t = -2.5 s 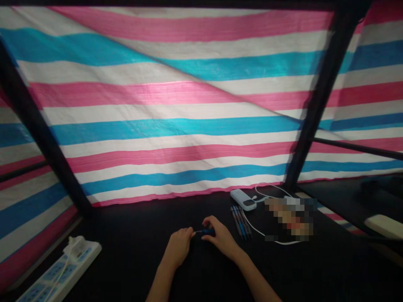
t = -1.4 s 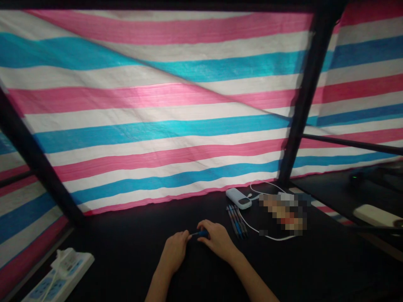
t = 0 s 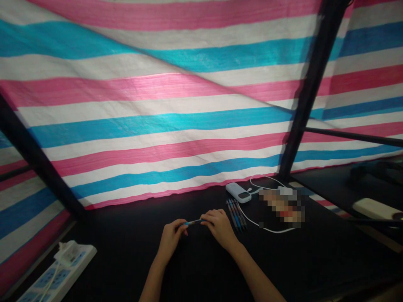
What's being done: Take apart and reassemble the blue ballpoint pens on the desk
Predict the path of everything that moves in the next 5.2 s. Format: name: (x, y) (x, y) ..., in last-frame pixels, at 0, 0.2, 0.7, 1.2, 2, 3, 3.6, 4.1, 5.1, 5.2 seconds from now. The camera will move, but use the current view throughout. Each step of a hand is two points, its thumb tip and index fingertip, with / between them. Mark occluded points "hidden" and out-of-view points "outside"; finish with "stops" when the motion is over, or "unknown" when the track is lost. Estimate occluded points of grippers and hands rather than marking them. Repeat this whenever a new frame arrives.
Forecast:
blue ballpoint pen: (196, 221) (197, 222) (206, 225) (216, 221) (209, 223) (206, 221) (195, 214) stops
gray ballpoint pen with blue end: (235, 215) (235, 215) (235, 215) (235, 215) (235, 215) (235, 215) (221, 212) (209, 210) (198, 225) (198, 225)
left hand: (187, 224)/(189, 226) (188, 225)/(190, 229) (188, 231)/(194, 221) (184, 223)/(183, 216) (191, 227)/(190, 232) (193, 230)/(193, 233) (181, 224)/(180, 219) (185, 223)/(182, 214) (193, 229)/(190, 230) (193, 230)/(190, 233)
right hand: (201, 221)/(200, 220) (202, 222)/(200, 223) (191, 232)/(189, 223) (200, 226)/(205, 231) (195, 236)/(200, 233) (195, 237)/(195, 224) (230, 211)/(232, 209) (210, 212)/(209, 211) (203, 222)/(202, 227) (202, 224)/(201, 229)

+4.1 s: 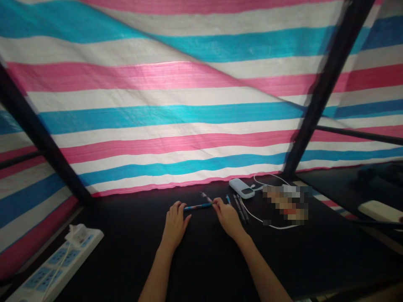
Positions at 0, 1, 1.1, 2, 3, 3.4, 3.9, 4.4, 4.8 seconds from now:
gray ballpoint pen with blue end: (213, 203) (202, 217) (201, 217) (199, 218) (200, 219) (200, 219) (200, 220) (200, 220) (199, 211)
left hand: (188, 215)/(186, 206) (196, 221)/(193, 221) (196, 221)/(193, 224) (192, 218)/(191, 225) (193, 220)/(191, 226) (194, 220)/(192, 226) (194, 220)/(192, 226) (193, 220)/(192, 226) (187, 214)/(187, 219)
right hand: (214, 205)/(213, 204) (206, 214)/(205, 219) (205, 216)/(204, 221) (203, 219)/(202, 215) (204, 220)/(202, 215) (205, 221)/(202, 213) (205, 219)/(200, 216) (207, 219)/(202, 219) (214, 210)/(209, 209)

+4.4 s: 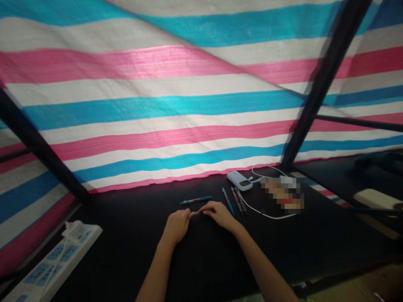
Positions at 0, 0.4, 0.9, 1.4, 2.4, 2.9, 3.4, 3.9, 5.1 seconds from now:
gray ballpoint pen with blue end: (197, 213) (196, 205) (198, 212) (199, 212) (198, 211) (198, 212) (198, 211) (198, 212) (202, 208)
left hand: (191, 213)/(190, 219) (185, 207)/(185, 212) (192, 213)/(190, 219) (192, 213)/(190, 219) (191, 212)/(189, 218) (192, 212)/(190, 219) (191, 212)/(189, 219) (191, 212)/(190, 219) (193, 212)/(195, 210)
right hand: (205, 212)/(200, 212) (212, 203)/(207, 202) (203, 212)/(198, 207) (203, 214)/(201, 205) (204, 207)/(201, 209) (203, 215)/(203, 212) (203, 210)/(202, 210) (202, 213)/(200, 211) (204, 206)/(202, 207)

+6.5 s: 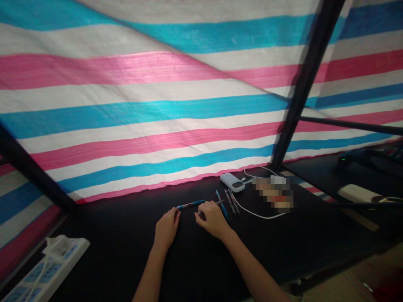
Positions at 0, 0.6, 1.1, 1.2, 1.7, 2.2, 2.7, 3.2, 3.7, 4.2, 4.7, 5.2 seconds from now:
gray ballpoint pen with blue end: (211, 207) (210, 206) (206, 210) (203, 211) (192, 211) (189, 209) stops
blue ballpoint pen: (222, 204) (222, 204) (222, 204) (222, 204) (222, 204) (220, 203) (214, 202) (209, 204) (195, 210) (193, 215) stops
left hand: (179, 213)/(179, 214) (181, 212)/(180, 214) (181, 212)/(183, 215) (184, 213)/(185, 219) (182, 215)/(182, 214) (178, 213)/(173, 215) (179, 215)/(179, 216) (176, 212)/(174, 214) (182, 211)/(180, 203) (185, 216)/(186, 212) (184, 217)/(185, 219) (183, 217)/(186, 216)
right hand: (197, 213)/(201, 217) (196, 217)/(199, 217) (192, 219)/(197, 220) (188, 223)/(193, 220) (191, 219)/(187, 206) (221, 204)/(218, 198) (215, 202)/(214, 202) (209, 208)/(211, 207) (195, 212)/(191, 208) (196, 215)/(195, 219) (196, 217)/(193, 216) (196, 214)/(193, 212)

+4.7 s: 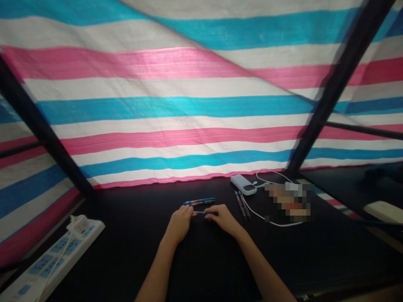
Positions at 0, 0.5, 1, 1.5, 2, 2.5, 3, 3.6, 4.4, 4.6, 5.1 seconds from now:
blue ballpoint pen: (201, 213) (201, 211) (201, 212) (202, 212) (201, 212) (201, 211) (201, 212) (200, 203) (203, 213) stops
left hand: (194, 213)/(194, 215) (193, 213)/(196, 212) (194, 213)/(195, 214) (193, 212)/(195, 213) (193, 213)/(196, 213) (194, 213)/(196, 213) (194, 213)/(196, 213) (187, 206)/(190, 205) (195, 214)/(199, 214) stops
right hand: (206, 215)/(202, 213) (206, 212)/(202, 209) (206, 212)/(204, 209) (209, 207)/(206, 214) (208, 211)/(204, 210) (207, 212)/(204, 209) (207, 213)/(204, 212) (213, 203)/(209, 204) (210, 216)/(202, 209) (210, 214)/(209, 209) (211, 209)/(207, 205)

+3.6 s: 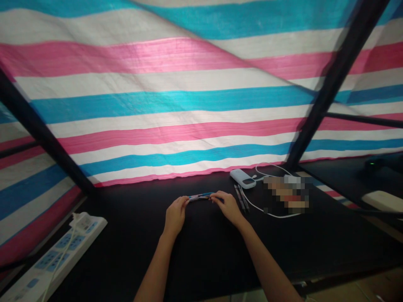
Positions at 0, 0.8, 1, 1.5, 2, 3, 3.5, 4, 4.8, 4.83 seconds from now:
blue ballpoint pen: (199, 197) (202, 207) (203, 206) (201, 205) (203, 204) (202, 205) (202, 204) (202, 206) (214, 204) (215, 203)
left hand: (186, 201)/(190, 199) (195, 209)/(198, 209) (195, 208)/(198, 209) (194, 206)/(197, 206) (194, 206)/(196, 206) (194, 207)/(196, 206) (194, 207)/(196, 206) (196, 208)/(196, 208) (199, 210)/(196, 202) (198, 209)/(195, 201)
right hand: (212, 197)/(209, 199) (210, 210)/(202, 204) (210, 208)/(208, 204) (210, 203)/(207, 199) (209, 205)/(208, 192) (208, 202)/(206, 202) (207, 203)/(206, 203) (207, 205)/(209, 214) (202, 204)/(207, 208) (203, 204)/(205, 206)

